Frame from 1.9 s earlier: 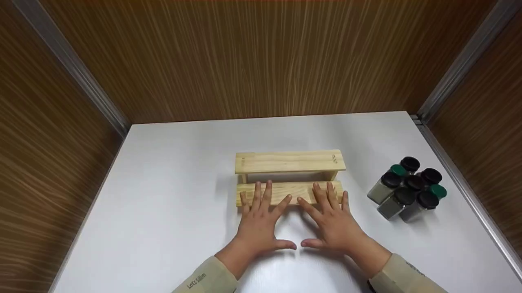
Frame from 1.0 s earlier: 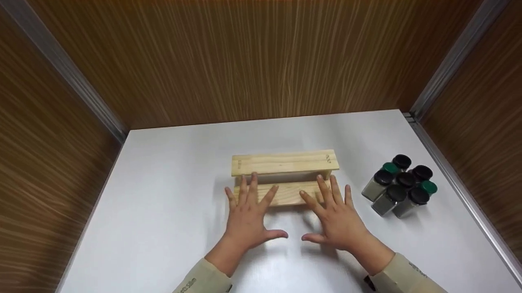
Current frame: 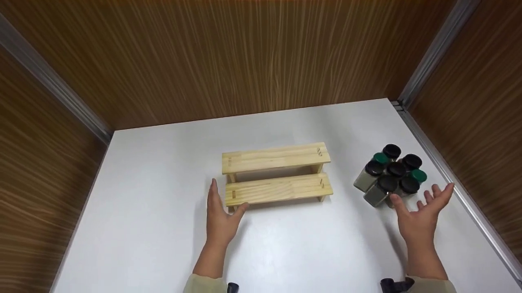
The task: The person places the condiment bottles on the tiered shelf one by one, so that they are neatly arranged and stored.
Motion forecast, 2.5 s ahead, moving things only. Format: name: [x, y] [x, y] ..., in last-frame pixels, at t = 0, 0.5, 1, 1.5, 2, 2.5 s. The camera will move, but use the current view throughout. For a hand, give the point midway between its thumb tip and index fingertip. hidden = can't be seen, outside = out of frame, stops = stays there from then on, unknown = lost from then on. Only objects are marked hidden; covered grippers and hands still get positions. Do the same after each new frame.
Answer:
right hand: [426, 186] [420, 184] [417, 190] [406, 188] stops

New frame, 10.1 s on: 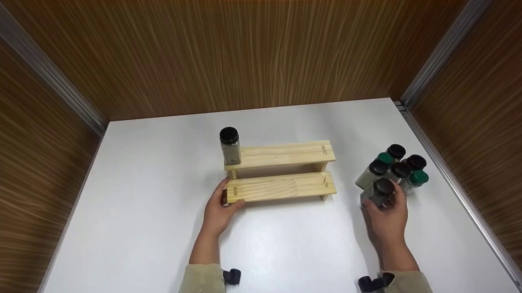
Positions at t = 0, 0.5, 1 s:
black-capped jar of dark green herbs: [377, 194] [373, 197] [362, 184]
right hand: [381, 188] [377, 192] [370, 180]

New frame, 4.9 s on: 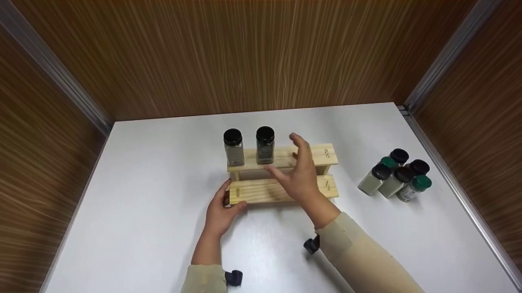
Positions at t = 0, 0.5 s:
right hand: [283, 148] [339, 146]

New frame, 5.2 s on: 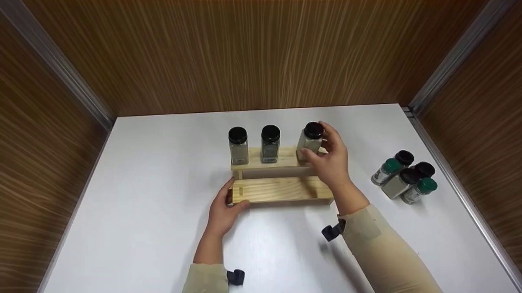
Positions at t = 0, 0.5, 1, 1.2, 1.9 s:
right hand: [314, 134] [308, 135] [307, 136] [307, 136] [347, 147]

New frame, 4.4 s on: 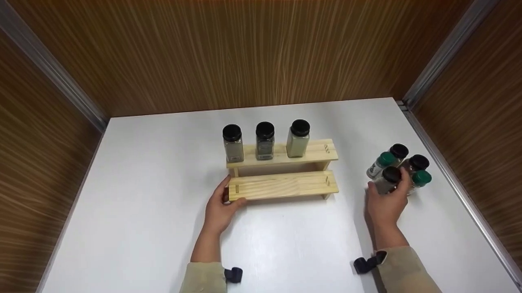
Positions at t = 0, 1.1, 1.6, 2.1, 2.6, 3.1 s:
dark-capped jar of off-white powder: [387, 181] [365, 159] [344, 139] [331, 137] stops
right hand: [390, 172] [371, 152] [350, 134] [337, 131] [339, 131] [369, 136]

